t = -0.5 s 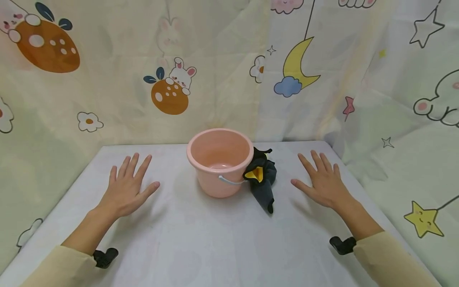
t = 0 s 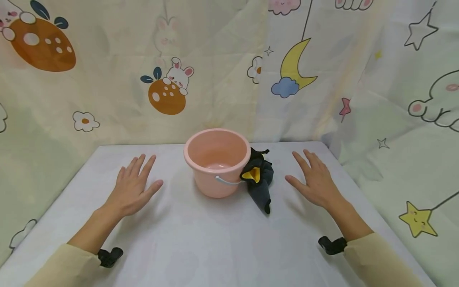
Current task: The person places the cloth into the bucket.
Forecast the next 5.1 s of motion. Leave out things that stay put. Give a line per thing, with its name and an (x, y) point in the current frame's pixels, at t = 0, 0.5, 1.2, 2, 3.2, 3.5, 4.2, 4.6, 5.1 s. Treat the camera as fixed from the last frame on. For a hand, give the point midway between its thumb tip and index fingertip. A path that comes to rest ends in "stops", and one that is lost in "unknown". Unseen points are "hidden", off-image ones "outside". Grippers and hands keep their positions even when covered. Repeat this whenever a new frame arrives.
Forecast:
left hand: (158, 169) (161, 162) (167, 151) (187, 152) (191, 152) stops
right hand: (293, 166) (287, 161) (280, 159) (274, 156) (250, 168) (254, 175) (259, 188) (262, 182) (267, 176)

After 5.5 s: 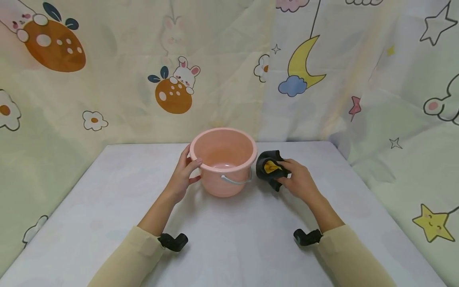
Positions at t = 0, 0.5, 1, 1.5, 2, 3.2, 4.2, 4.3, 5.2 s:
dark gray and yellow cloth: (271, 168) (275, 163) (277, 158) (279, 152) (275, 142) (244, 127) (222, 142) (221, 145) (215, 150)
right hand: (279, 171) (282, 166) (286, 162) (288, 156) (283, 146) (252, 131) (226, 147) (226, 148) (219, 152)

